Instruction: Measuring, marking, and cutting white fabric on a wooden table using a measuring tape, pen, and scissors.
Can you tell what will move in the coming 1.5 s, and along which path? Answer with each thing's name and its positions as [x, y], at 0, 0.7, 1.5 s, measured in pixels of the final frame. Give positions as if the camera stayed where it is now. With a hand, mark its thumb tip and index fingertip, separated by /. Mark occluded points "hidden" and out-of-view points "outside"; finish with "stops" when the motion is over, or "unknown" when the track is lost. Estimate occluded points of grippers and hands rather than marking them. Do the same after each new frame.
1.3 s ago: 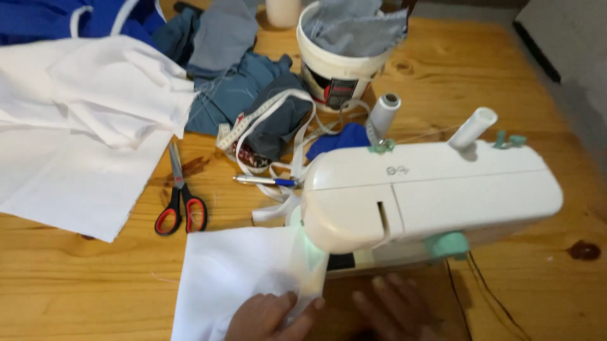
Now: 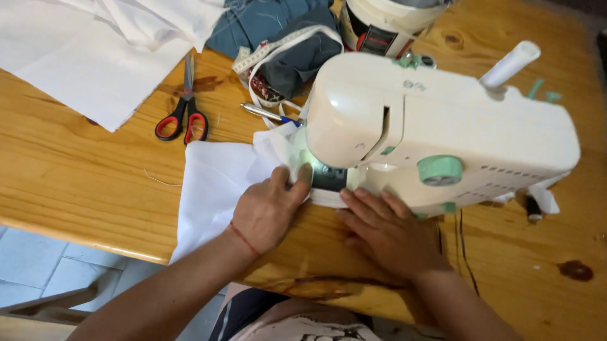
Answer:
small folded white fabric piece: [230, 187] [227, 134] [225, 156]
left hand: [294, 191]/[306, 169] [241, 137]/[267, 103] [330, 128]/[339, 114]
right hand: [346, 237]/[339, 210] [299, 207]/[302, 187] [347, 212]/[367, 176]

